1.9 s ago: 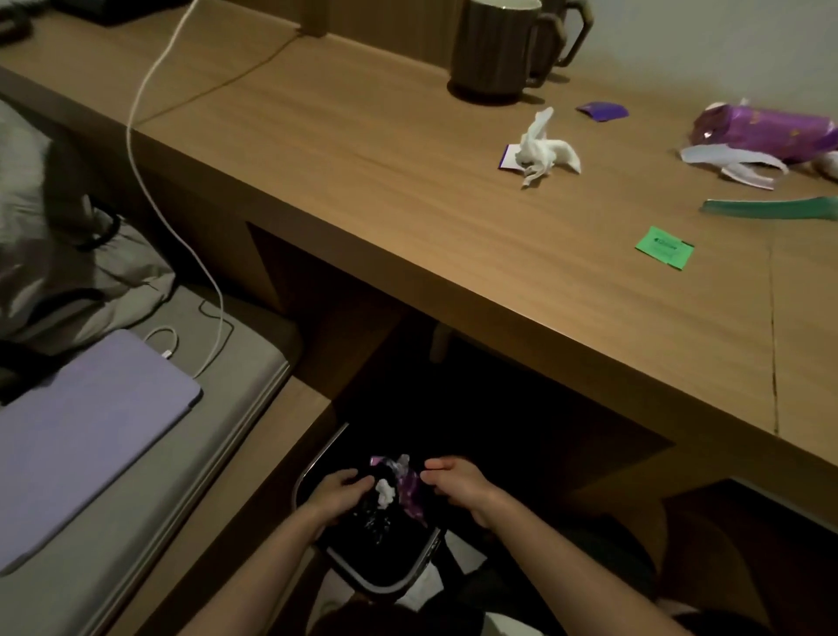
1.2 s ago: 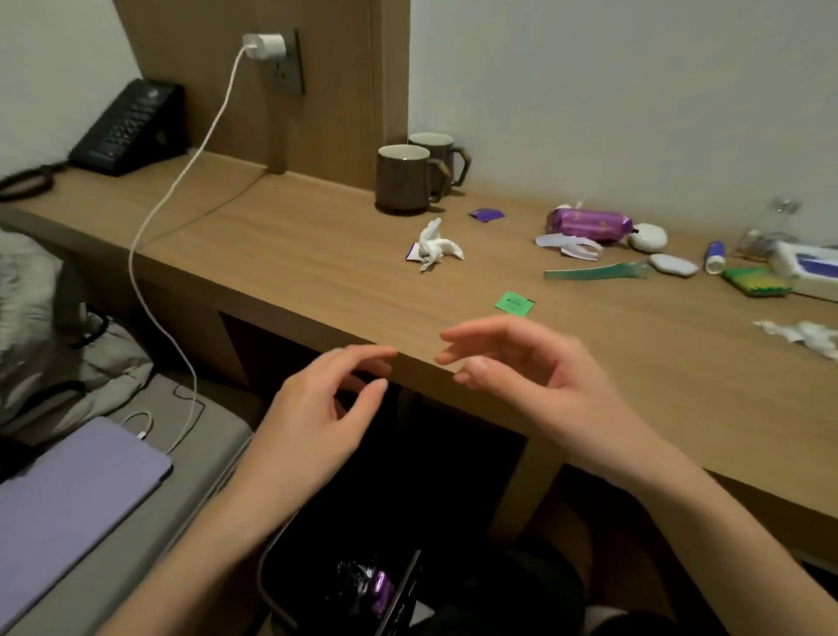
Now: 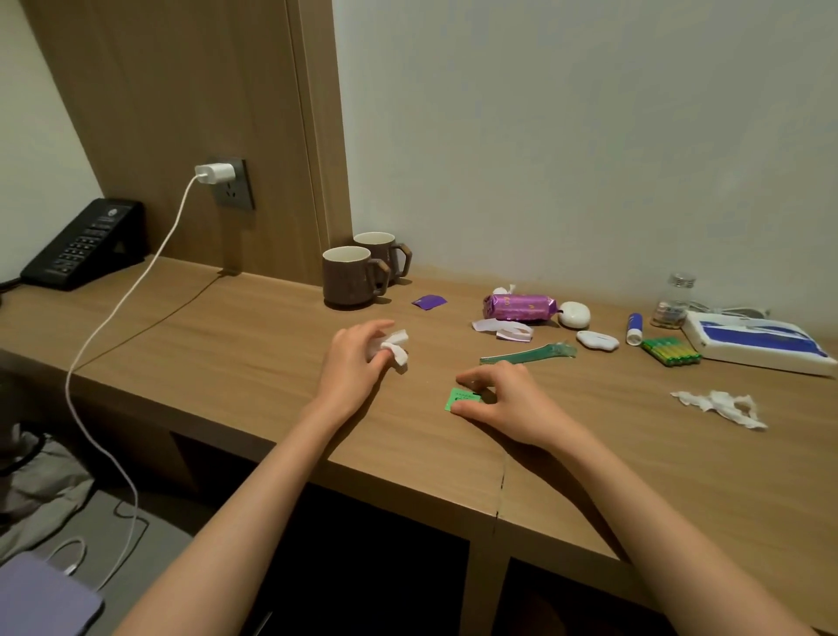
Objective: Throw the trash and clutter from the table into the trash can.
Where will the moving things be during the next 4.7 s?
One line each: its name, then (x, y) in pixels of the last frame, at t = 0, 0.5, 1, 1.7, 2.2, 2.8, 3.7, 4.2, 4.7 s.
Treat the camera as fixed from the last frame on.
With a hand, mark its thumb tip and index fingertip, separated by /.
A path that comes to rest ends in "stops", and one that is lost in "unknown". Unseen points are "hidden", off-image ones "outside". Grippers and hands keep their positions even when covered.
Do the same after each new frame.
twisted white tissue: (393, 346) (392, 355) (271, 443) outside hidden hidden hidden hidden hidden
small green sachet: (461, 399) (471, 397) (373, 486) outside hidden hidden hidden hidden hidden
white and purple wrapper scrap: (361, 346) (361, 346) (361, 346) (361, 346) (361, 346) (361, 346) (400, 347) (403, 354) (411, 356)
folded white paper strip: (504, 329) (504, 329) (504, 329) (504, 329) (504, 329) (504, 329) (504, 329) (504, 329) (480, 338)
long green hair clip: (532, 354) (532, 354) (532, 354) (532, 354) (532, 354) (532, 354) (543, 358) (602, 361) (602, 361)
left hand: (390, 346)/(391, 317) (385, 361)/(388, 329) (265, 456)/(276, 428) outside/(291, 635) (292, 586)/(301, 548) (406, 377)/(412, 342) (397, 346)/(396, 316) (421, 348)/(396, 321) (405, 349)/(401, 341)
right hand: (449, 402)/(454, 372) (458, 405)/(460, 378) (376, 474)/(366, 457) outside/(326, 626) (318, 600)/(299, 569) (519, 379)/(501, 352) (553, 358)/(544, 348) (527, 330)/(525, 309) (498, 334)/(494, 337)

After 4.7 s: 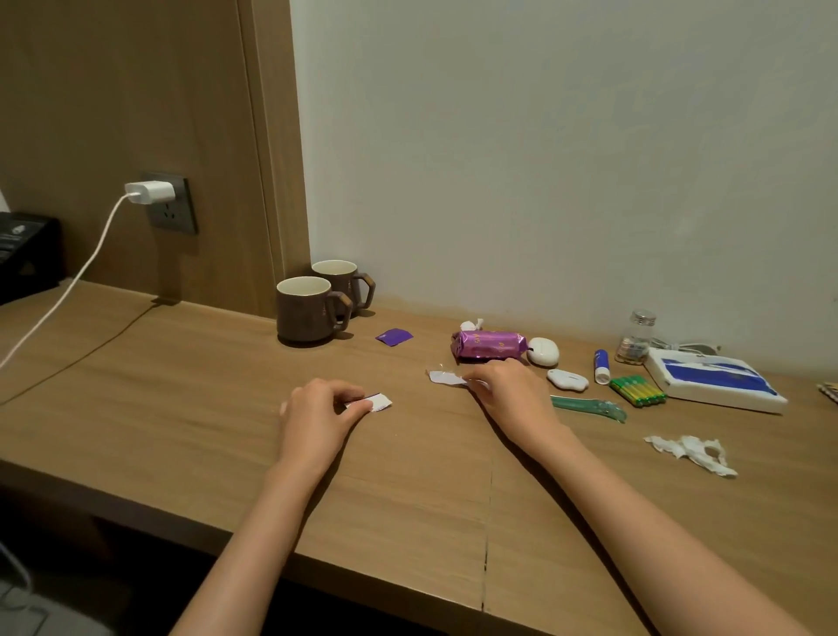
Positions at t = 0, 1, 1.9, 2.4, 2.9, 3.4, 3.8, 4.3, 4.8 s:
white and purple wrapper scrap: (376, 403) (347, 405) outside hidden hidden hidden hidden hidden hidden
folded white paper strip: (450, 379) (467, 390) outside hidden hidden hidden hidden hidden hidden
left hand: (370, 396)/(365, 386) (338, 409)/(339, 390) outside outside outside/(242, 635) (368, 452)/(384, 415) (465, 367)/(457, 332) (490, 358)/(485, 315) (490, 361)/(487, 328)
right hand: (469, 376)/(464, 379) (478, 376)/(467, 369) outside outside outside (483, 462)/(460, 429) (604, 398)/(592, 377) (663, 386)/(655, 370) (619, 398)/(615, 379)

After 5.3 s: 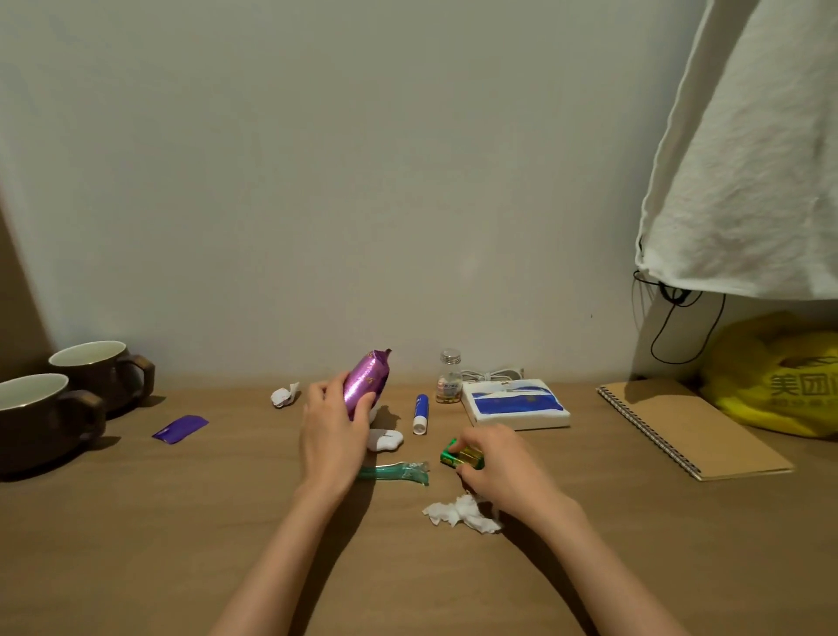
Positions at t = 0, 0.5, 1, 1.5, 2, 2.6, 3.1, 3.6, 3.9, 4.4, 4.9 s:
shiny purple snack pack: (365, 380) (367, 388) (366, 389) (367, 390) (370, 391) (371, 393) (368, 390) (363, 386) (362, 386) (342, 381) (345, 381)
pack of green batteries: (461, 455) (446, 438) (431, 433) (440, 409) (439, 406) (439, 406) (439, 406) (431, 402) (426, 399) hidden hidden
blue and white glue stick: (420, 414) (420, 414) (420, 414) (420, 414) (420, 414) (420, 414) (420, 414) (420, 414) (420, 414) (387, 408) (404, 395)
blue and white tissue pack: (516, 404) (516, 404) (516, 404) (516, 404) (512, 399) (496, 401) (502, 397) stops
left hand: (366, 388)/(348, 367) (373, 394)/(355, 379) (371, 395)/(353, 380) (371, 395)/(355, 380) (375, 397)/(357, 380) (375, 397)/(359, 381) (372, 395)/(355, 379) (369, 390)/(349, 375) (367, 390)/(350, 376) (346, 386)/(331, 375) (351, 385)/(335, 372)
right hand: (453, 460)/(443, 440) (447, 441)/(432, 425) (443, 446)/(419, 431) (451, 427)/(428, 407) (499, 396)/(510, 376) (490, 421)/(494, 394) (431, 426)/(435, 380) (431, 409)/(427, 386) (425, 407)/(421, 386) (399, 400)/(377, 390) (416, 399)/(404, 389)

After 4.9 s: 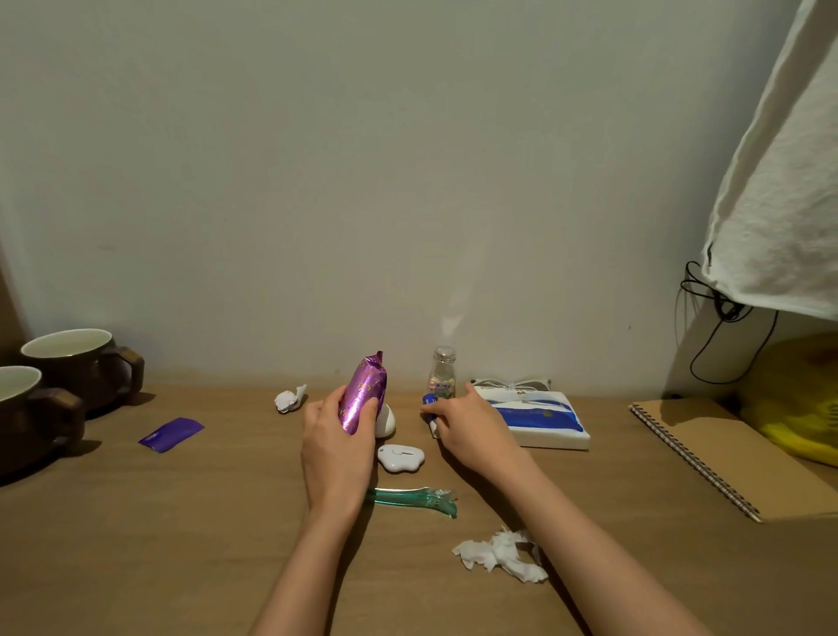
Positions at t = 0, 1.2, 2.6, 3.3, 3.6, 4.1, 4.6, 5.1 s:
shiny purple snack pack: (363, 391) (368, 395) (583, 402) (547, 393) (563, 409) stops
blue and white glue stick: (431, 410) (410, 410) stops
blue and white tissue pack: (532, 417) (509, 416) stops
torn white tissue: (499, 555) (499, 555) (499, 555) (499, 555) (499, 555) (501, 547) (504, 465) (482, 475)
left hand: (369, 395)/(350, 378) (375, 400)/(356, 380) (435, 416)/(423, 396) (413, 414)/(412, 403) (403, 399)/(409, 389) (379, 430)/(396, 417) (280, 432)/(271, 401) (303, 407)/(302, 377)
right hand: (437, 412)/(422, 398) (524, 395)/(532, 377) (581, 388)/(594, 382) (554, 383)/(546, 390) (525, 377)/(522, 368) (488, 551)/(482, 536) (498, 444)/(488, 440) (473, 498)/(458, 447)

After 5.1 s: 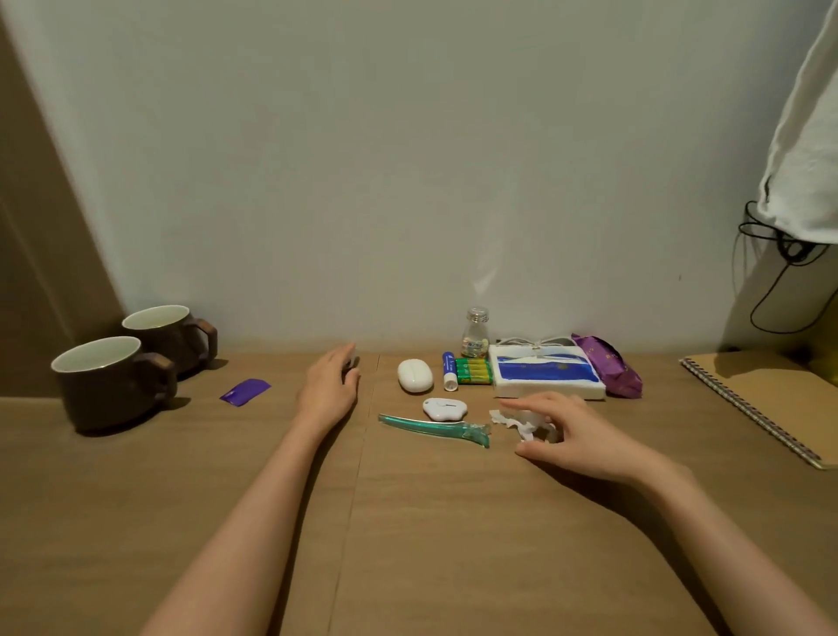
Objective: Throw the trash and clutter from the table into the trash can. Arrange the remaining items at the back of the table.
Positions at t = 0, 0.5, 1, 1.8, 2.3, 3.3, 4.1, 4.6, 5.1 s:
long green hair clip: (436, 429) (436, 429) (436, 429) (436, 429) (436, 429) (436, 429) (415, 424) (442, 419) (435, 423)
torn white tissue: (522, 424) (517, 419) (351, 521) outside outside hidden hidden hidden hidden
small white paper wad: (352, 362) (345, 364) (193, 524) outside outside hidden hidden hidden hidden
purple wrapper scrap: (245, 391) (245, 391) (245, 391) (245, 391) (245, 391) (245, 391) (275, 387) (308, 411) (305, 410)
flat white cloud-shaped case: (445, 409) (445, 409) (445, 409) (445, 409) (445, 409) (445, 409) (459, 406) stops
left hand: (354, 367)/(351, 341) (350, 365)/(348, 350) (214, 526)/(216, 470) outside outside (241, 513)/(244, 454) (274, 392)/(267, 371) (321, 416)/(314, 382) (307, 422)/(301, 401)
right hand: (514, 443)/(498, 398) (519, 419)/(504, 408) (375, 538)/(354, 519) outside outside (431, 469)/(413, 437) (424, 429)/(418, 398) (459, 421)/(454, 406) (455, 426)/(449, 412)

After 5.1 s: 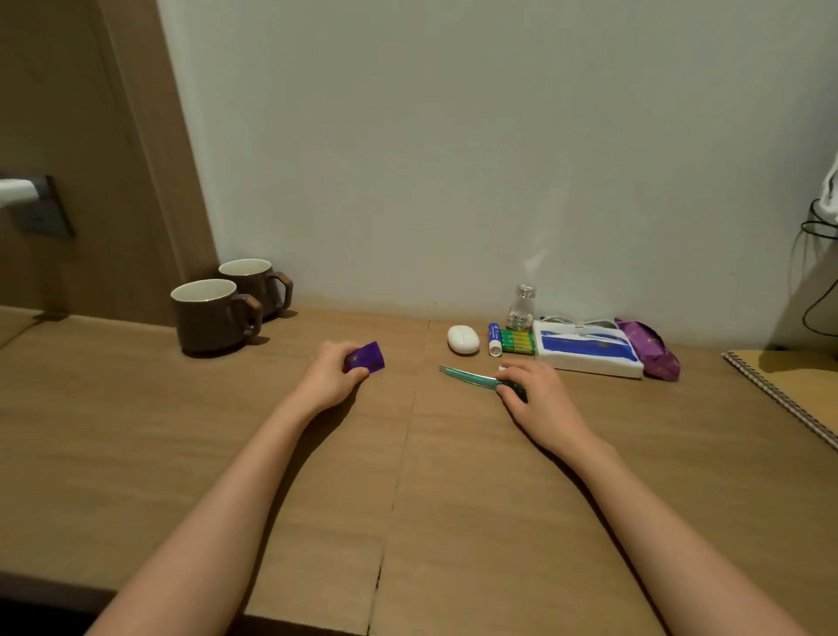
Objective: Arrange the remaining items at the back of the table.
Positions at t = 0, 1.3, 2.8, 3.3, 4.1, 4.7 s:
long green hair clip: (479, 380) (370, 435) (514, 412) (602, 387) (597, 374) (597, 374)
flat white cloud-shaped case: (505, 368) (404, 428) (621, 408) (685, 391) (558, 389) (501, 373)
left hand: (368, 366)/(363, 349) outside (506, 409)/(504, 402) (600, 382)/(594, 371) (494, 343)/(479, 320) (475, 344)/(463, 314)
right hand: (498, 384)/(493, 373) (384, 440)/(378, 425) (607, 410)/(603, 399) (673, 381)/(671, 374) (550, 391)/(546, 377) (501, 372)/(491, 357)

